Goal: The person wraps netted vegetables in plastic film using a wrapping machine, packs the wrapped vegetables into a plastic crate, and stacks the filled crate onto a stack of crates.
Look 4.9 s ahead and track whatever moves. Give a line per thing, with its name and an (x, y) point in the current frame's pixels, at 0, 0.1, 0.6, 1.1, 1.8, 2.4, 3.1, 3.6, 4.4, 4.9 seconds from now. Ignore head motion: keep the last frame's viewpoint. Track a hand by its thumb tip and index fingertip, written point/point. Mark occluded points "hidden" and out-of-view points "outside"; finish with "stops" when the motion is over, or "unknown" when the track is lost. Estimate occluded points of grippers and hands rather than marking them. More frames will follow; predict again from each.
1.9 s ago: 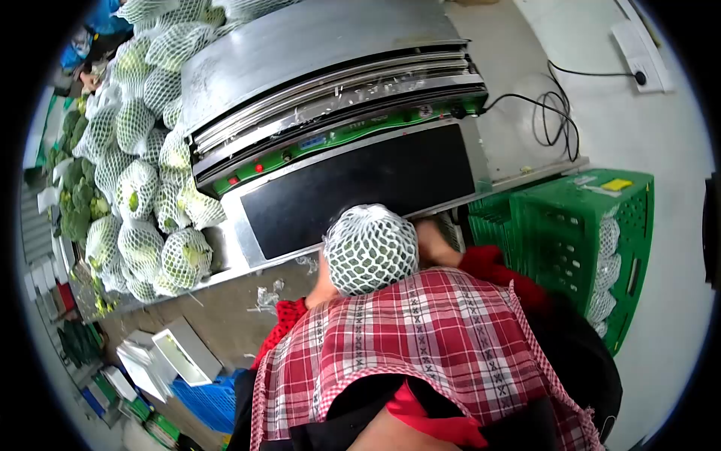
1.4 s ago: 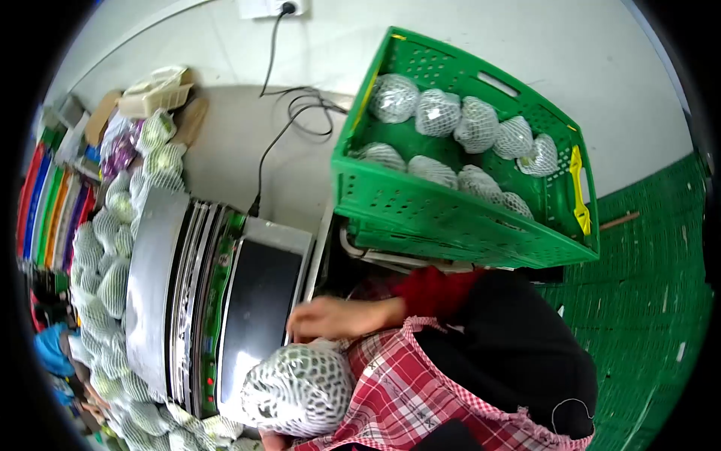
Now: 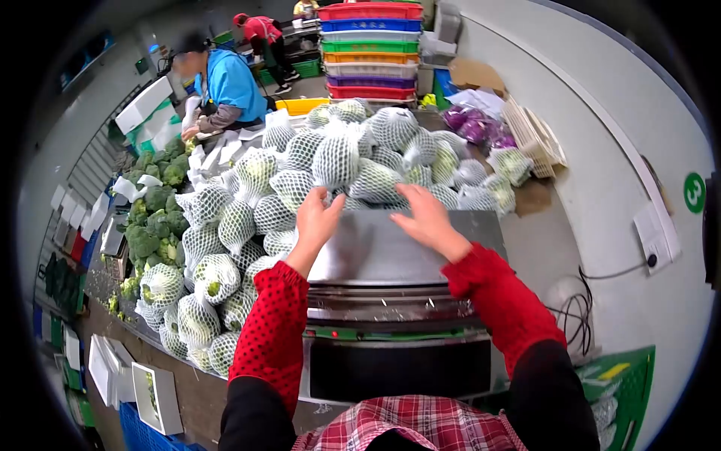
broccoli in white foam net: (377, 183) (367, 176) (392, 201) (396, 256) (407, 241) (406, 327) (391, 410) (355, 446) (600, 399) hidden
left hand: (340, 196)/(324, 192) (344, 185)/(330, 185) (357, 184)/(365, 189) (328, 292)/(310, 284) (373, 219)/(368, 222) (375, 342)/(373, 298) (329, 410)/(332, 419) (387, 410)/(387, 391) (488, 429)/(492, 418) (490, 438)/(497, 419)
right hand: (391, 220)/(399, 184) (374, 195)/(381, 155) (422, 213)/(415, 179) (484, 280)/(491, 283) (458, 226)/(453, 232) (445, 331)/(435, 297) (466, 401)/(464, 413) (369, 428)/(361, 419) (617, 389)/(606, 388) (600, 401)/(602, 402)

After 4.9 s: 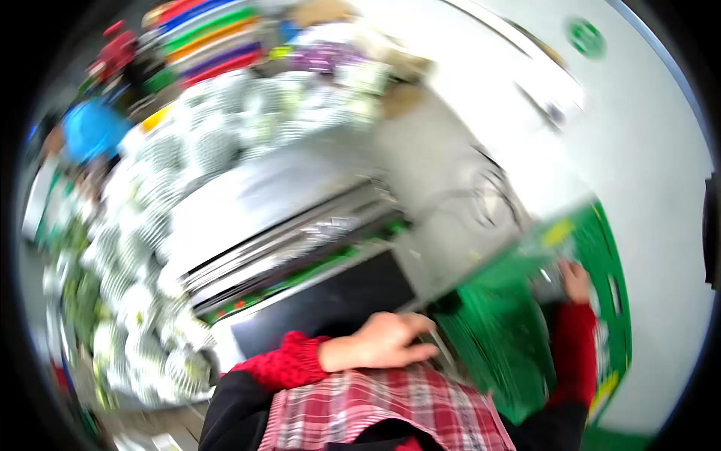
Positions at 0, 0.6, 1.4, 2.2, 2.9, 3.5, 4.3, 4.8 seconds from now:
broccoli in white foam net: hidden (204, 143) (248, 199) (250, 190) (297, 318) (335, 362) (529, 359) (564, 309)
left hand: (430, 350)/(428, 326) (190, 147)/(174, 155) (211, 251)/(195, 240) (213, 187)/(211, 170) (269, 346)/(270, 331) (303, 378)/(304, 377) (456, 407)/(471, 332) (414, 348)/(416, 340)
right hand: (559, 267)/(563, 268) (218, 128)/(231, 144) (337, 184)/(345, 183) (284, 157)/(276, 151) (336, 306)/(338, 311) (384, 338)/(389, 342) (551, 367)/(559, 314) (584, 296)/(564, 297)

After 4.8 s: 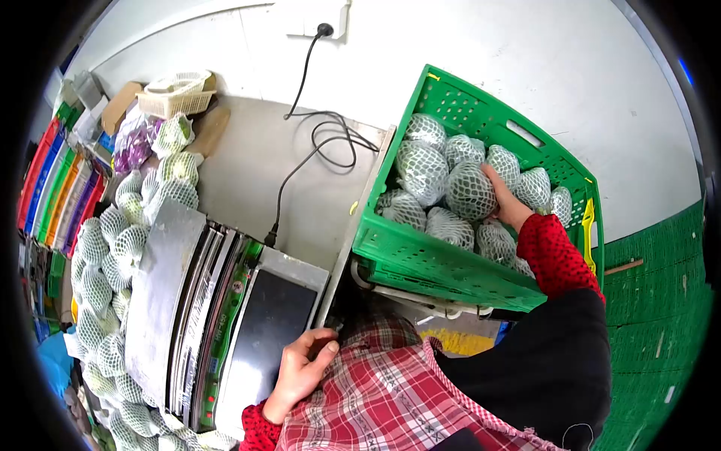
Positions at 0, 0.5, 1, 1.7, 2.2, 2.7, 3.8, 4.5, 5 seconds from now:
broccoli in white foam net: hidden hidden hidden hidden (124, 252) (109, 254) (101, 342) (138, 326) (229, 383)
left hand: (331, 344)/(331, 334) (303, 298)/(295, 281) (452, 152)/(478, 146) (389, 153)/(381, 122) (164, 318)/(155, 316) (108, 290)/(106, 291) (140, 421)/(153, 429) (149, 357)/(120, 335) (229, 432)/(237, 418)
right hand: (485, 162)/(468, 175) (475, 154)/(461, 166) (483, 166)/(471, 176) (471, 140)/(480, 140) (117, 271)/(112, 227) (101, 252)/(101, 227) (148, 285)/(159, 293) (156, 305)/(133, 299) (244, 350)/(244, 356)

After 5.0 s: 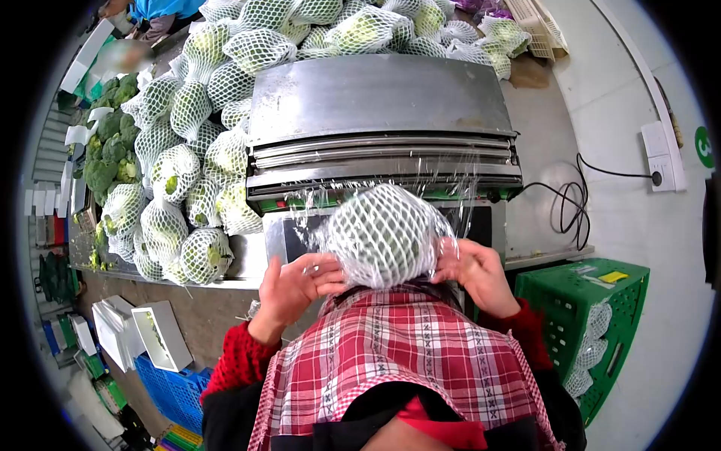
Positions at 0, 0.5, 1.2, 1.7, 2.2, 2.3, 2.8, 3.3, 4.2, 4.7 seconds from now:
broccoli in white foam net: (383, 236) (380, 282) (467, 399) (590, 398) (575, 363) hidden hidden hidden hidden hidden
broccoli in white foam net: hidden hidden hidden hidden hidden hidden (305, 10) (321, 15) (399, 86) (388, 92)
left hand: (305, 258)/(331, 258) (352, 291)/(348, 283) (482, 370)/(493, 350) (560, 387)/(573, 382) (559, 372)/(562, 364) (562, 372)/(562, 367) (380, 106)/(360, 78) (330, 18)/(295, 27) (383, 68)/(358, 57) (309, 166)/(277, 184)
right hand: (453, 249)/(438, 246) (445, 276)/(447, 283) (508, 435)/(536, 377) (578, 403)/(602, 402) (581, 368)/(587, 359) (584, 368)/(587, 357) (615, 361)/(623, 357) (362, 107)/(362, 74) (438, 76)/(438, 106) (477, 157)/(499, 160)

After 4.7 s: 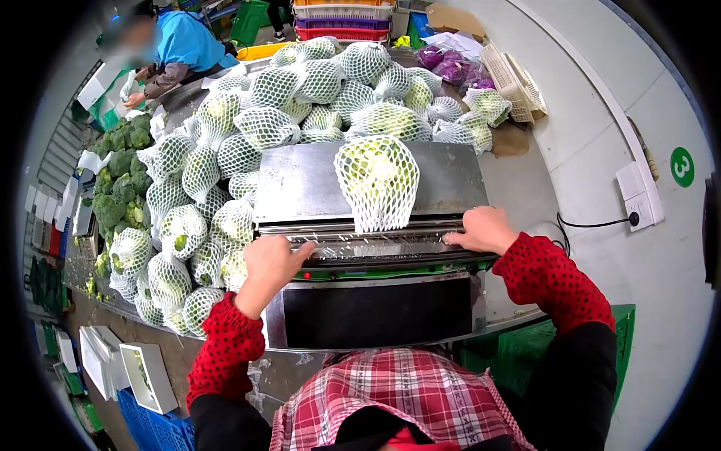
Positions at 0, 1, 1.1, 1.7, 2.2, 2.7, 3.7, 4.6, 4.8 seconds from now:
broccoli in white foam net: (377, 179) (379, 177) (380, 186) (370, 300) (370, 361) (402, 344) (520, 280) stops
broccoli in white foam net: hidden hidden hidden hidden hidden (368, 134) (350, 100) (354, 159) (354, 159)
left hand: (308, 245)/(279, 258) (341, 163)/(361, 145) (336, 172)/(354, 150) (299, 324)/(317, 332) (348, 351)/(344, 350) (399, 372)/(409, 336) (378, 136)/(381, 124) (292, 252)/(285, 266) (173, 264)/(205, 284)
right hand: (454, 236)/(475, 235) (419, 173)/(403, 141) (422, 189)/(408, 146) (429, 311)/(418, 309) (370, 348)/(371, 346) (475, 350)/(454, 330) (401, 123)/(403, 111) (449, 246)/(454, 260) (481, 226)/(476, 252)

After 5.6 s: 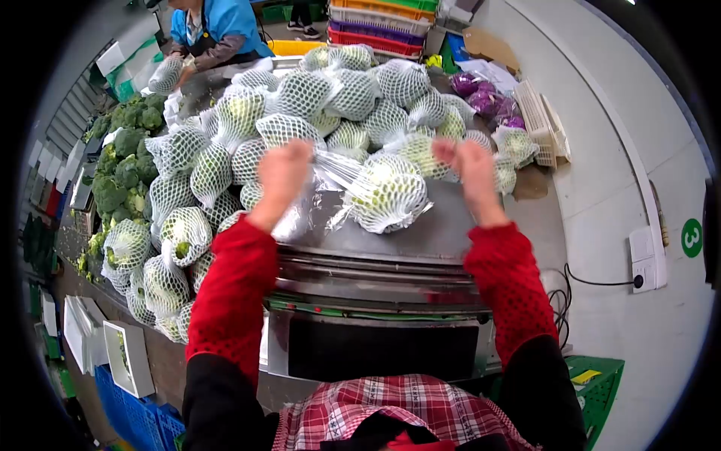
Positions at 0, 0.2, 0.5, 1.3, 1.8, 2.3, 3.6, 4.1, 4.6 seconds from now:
broccoli in white foam net: (386, 194) (390, 196) (388, 206) (378, 345) (377, 383) (342, 402) outside outside outside
left hand: (305, 146)/(299, 163) (349, 187)/(363, 171) (347, 212)/(374, 181) (329, 327)/(339, 333) (266, 378)/(272, 396) (326, 381)/(320, 367) outside outside (579, 450)/(593, 443)
right hand: (457, 143)/(447, 148) (437, 190)/(435, 172) (421, 221)/(424, 186) (424, 355)/(413, 356) (468, 367)/(462, 378) (361, 391)/(356, 376) outside outside outside

